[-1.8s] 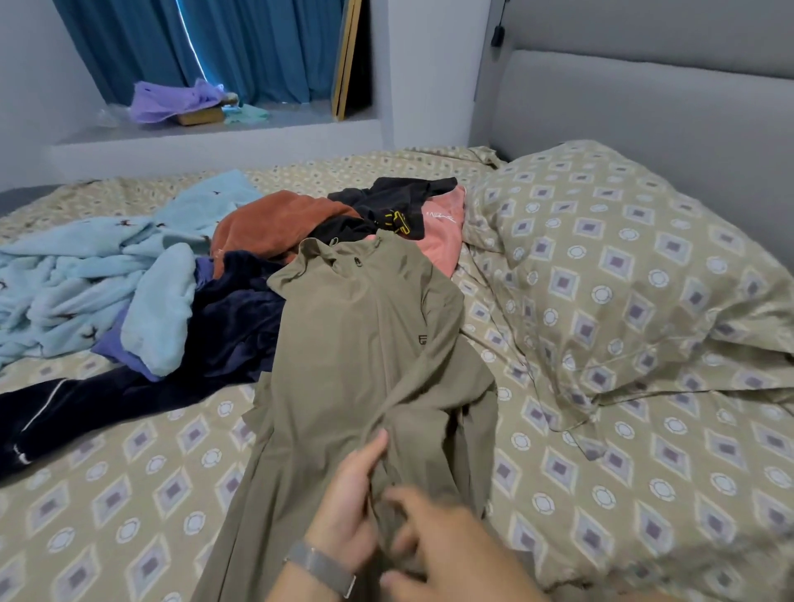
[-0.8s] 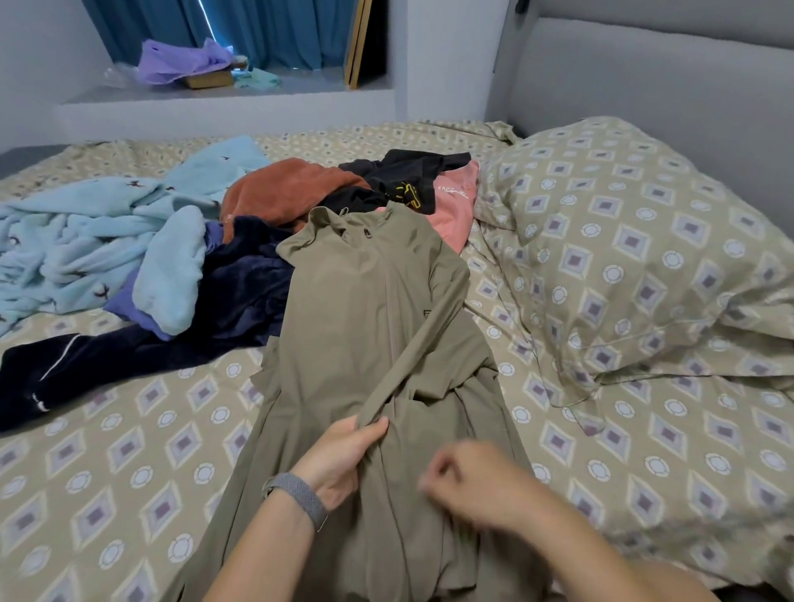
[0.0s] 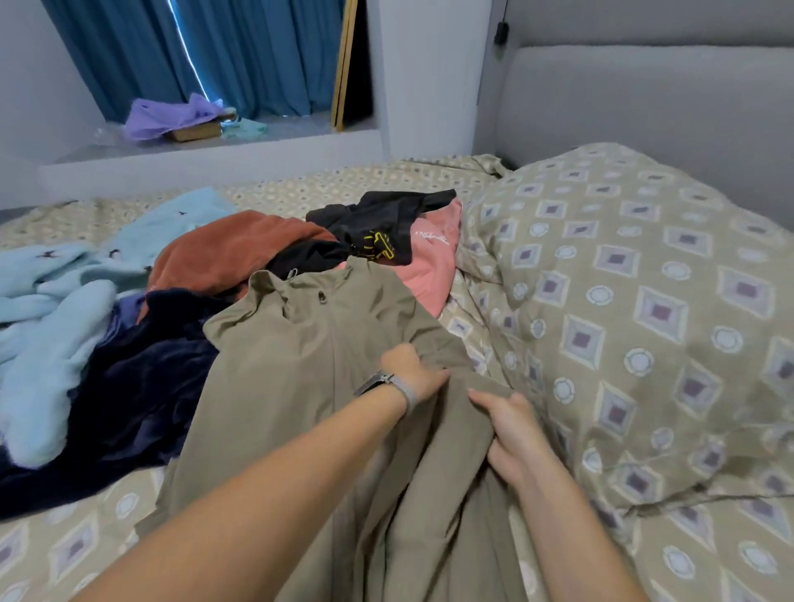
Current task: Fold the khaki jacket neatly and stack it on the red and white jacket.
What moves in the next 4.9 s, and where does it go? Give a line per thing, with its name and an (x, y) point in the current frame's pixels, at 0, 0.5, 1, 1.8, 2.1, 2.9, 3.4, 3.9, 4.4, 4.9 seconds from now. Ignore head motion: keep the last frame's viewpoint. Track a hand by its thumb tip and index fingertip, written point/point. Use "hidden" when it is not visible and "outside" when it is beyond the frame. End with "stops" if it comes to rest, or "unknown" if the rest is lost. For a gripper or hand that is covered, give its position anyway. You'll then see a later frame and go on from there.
khaki jacket: (347, 447) (364, 414) (368, 436) outside outside (301, 485) (278, 478) (155, 541) (105, 586) (202, 511)
left hand: (449, 368)/(432, 371) (390, 279)/(379, 297) (424, 336)/(396, 338) outside outside (146, 521)/(131, 510) (74, 427)/(87, 421) outside outside/(55, 481) outside
right hand: (464, 393)/(468, 387) (465, 378)/(458, 361) (457, 385)/(455, 370) outside outside outside/(259, 528) outside/(276, 551) (67, 384)/(68, 389) outside (116, 356)/(169, 389)

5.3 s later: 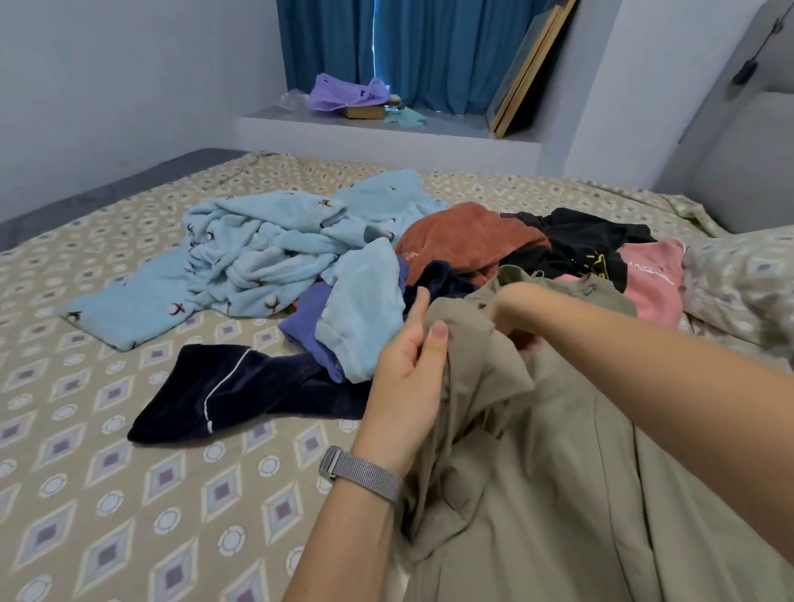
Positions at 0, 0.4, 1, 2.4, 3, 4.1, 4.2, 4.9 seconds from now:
khaki jacket: (564, 453) (562, 447) (582, 496) (682, 544) (626, 532) (600, 501) (602, 516) (655, 596)
left hand: (442, 316)/(459, 312) (421, 345)/(429, 370) (505, 439)/(504, 422) (503, 470)/(500, 422) (489, 495)/(483, 466) (460, 470)/(435, 492) (476, 492)/(437, 514) outside
right hand: (488, 350)/(499, 358) (455, 262)/(470, 268) (495, 357)/(466, 384) outside outside (512, 485)/(512, 507) (485, 550)/(489, 562) outside

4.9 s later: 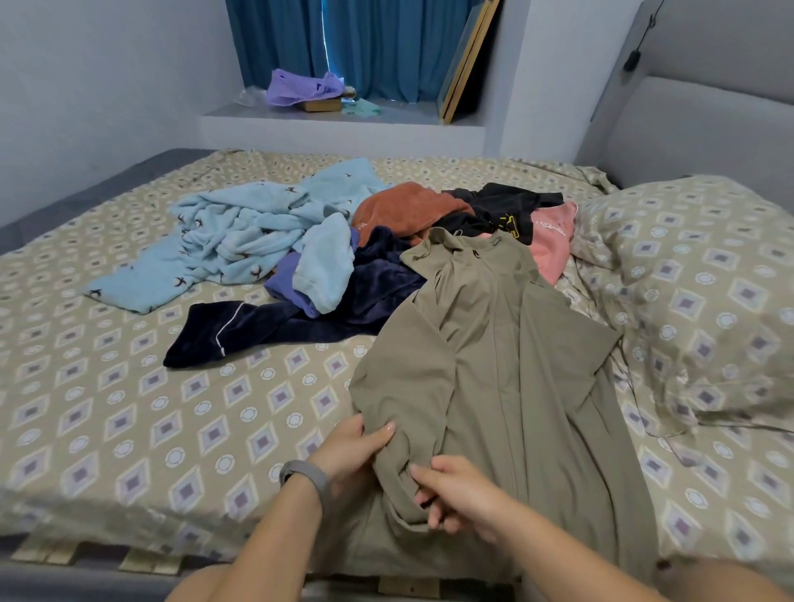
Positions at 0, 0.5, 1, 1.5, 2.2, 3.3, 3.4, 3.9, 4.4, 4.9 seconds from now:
khaki jacket: (490, 385) (492, 393) (486, 386) (483, 384) (484, 389) (471, 355) (474, 354) (478, 334) (486, 329) (489, 324)
left hand: (402, 425)/(401, 425) (382, 405)/(388, 419) (372, 392)/(378, 366) (369, 381)/(375, 365) (353, 421)/(359, 439) (394, 321)/(390, 309) (392, 332)/(389, 323) (467, 247)/(449, 255) (474, 235)/(483, 211) (481, 185)/(487, 215)
right hand: (404, 467)/(417, 487) (381, 458)/(388, 478) (399, 421)/(393, 427) (389, 443)/(386, 442) (380, 459)/(386, 469) (415, 289)/(409, 281) (413, 290)/(409, 284) (502, 266)/(530, 252) (525, 232)/(526, 252) (496, 239)/(503, 235)

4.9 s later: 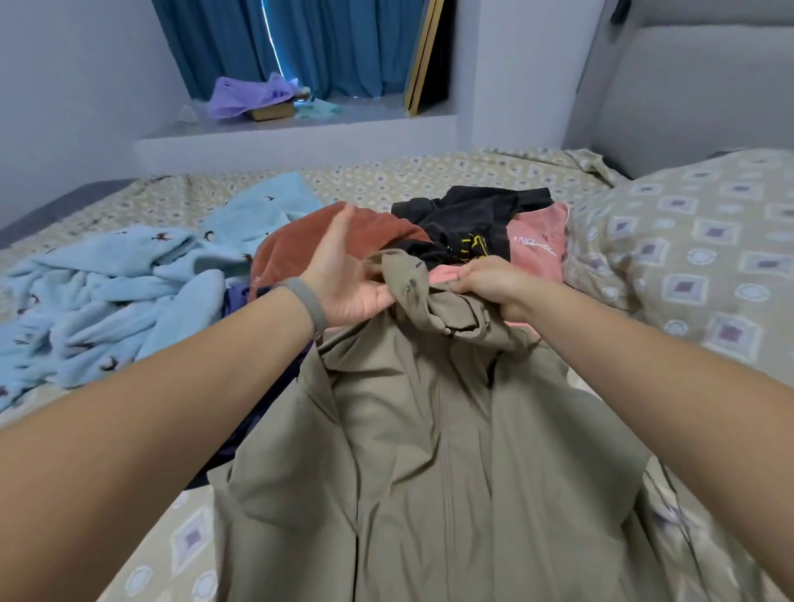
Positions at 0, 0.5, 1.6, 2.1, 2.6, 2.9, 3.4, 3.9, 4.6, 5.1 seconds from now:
khaki jacket: (434, 447) (448, 436) (435, 505) (434, 420) (426, 547) outside outside outside outside outside
left hand: (392, 220)/(418, 260) (351, 325)/(369, 335) (367, 420)/(362, 401) (338, 251)/(318, 260) (295, 437)/(286, 451) outside outside outside outside outside
right hand: (443, 290)/(450, 287) (553, 335)/(547, 317) (502, 418)/(502, 393) (527, 245)/(558, 244) (570, 417)/(583, 427) outside outside outside outside outside

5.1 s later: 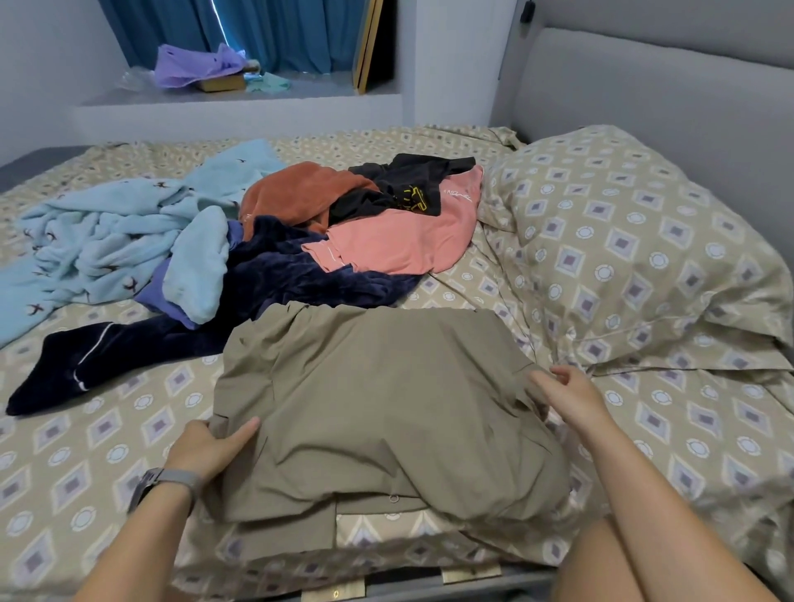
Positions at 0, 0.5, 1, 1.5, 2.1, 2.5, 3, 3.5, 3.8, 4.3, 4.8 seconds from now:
left hand: (263, 418)/(233, 438) (362, 467)/(365, 460) (363, 450)/(352, 454) (290, 344)/(239, 329) (255, 321)/(263, 338) (266, 436)/(240, 444) (273, 481)/(232, 427) (257, 532)/(268, 530) (330, 531)/(324, 497) (320, 507)/(327, 502) (379, 462)/(379, 440)
right hand: (523, 370)/(549, 368) (514, 333)/(500, 334) (449, 360)/(454, 323) (485, 315)/(493, 342) (488, 302)/(487, 311) (478, 409)/(504, 407) (462, 462)/(484, 405) (476, 504)/(479, 512) (473, 441)/(480, 418) (477, 402)/(530, 389) (481, 371)/(486, 382)

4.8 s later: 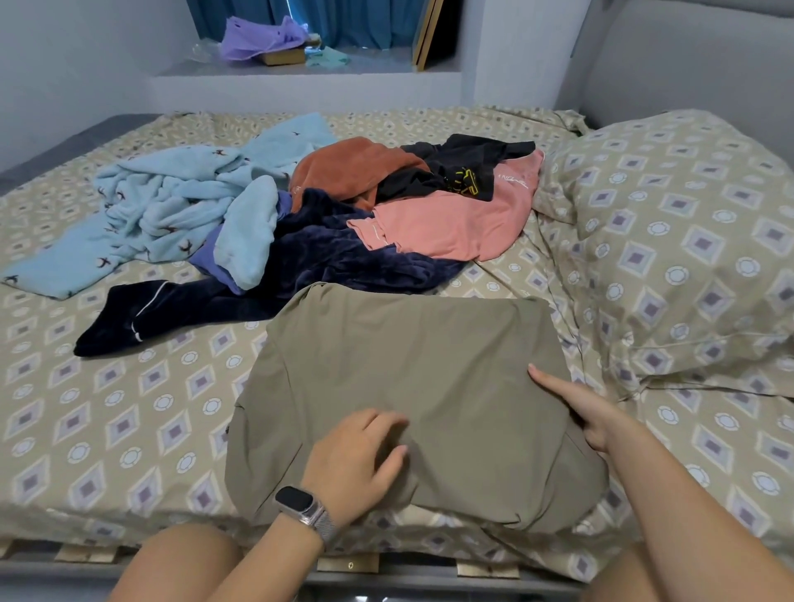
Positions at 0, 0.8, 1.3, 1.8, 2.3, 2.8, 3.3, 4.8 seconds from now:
khaki jacket: (416, 403) (369, 389) (305, 392) (312, 388) (284, 399) (298, 399) (318, 401) outside
left hand: (406, 446)/(408, 424) (386, 375)/(381, 367) (241, 367)/(231, 389) (252, 420)/(236, 422) (204, 462)/(193, 471) (290, 397)/(284, 360) (276, 361)/(267, 372) outside
right hand: (522, 367)/(525, 379) (419, 319)/(413, 309) (260, 353)/(253, 350) (314, 445)/(304, 428) (306, 440)/(300, 416) (300, 376)/(321, 329) (373, 347)/(369, 353) outside

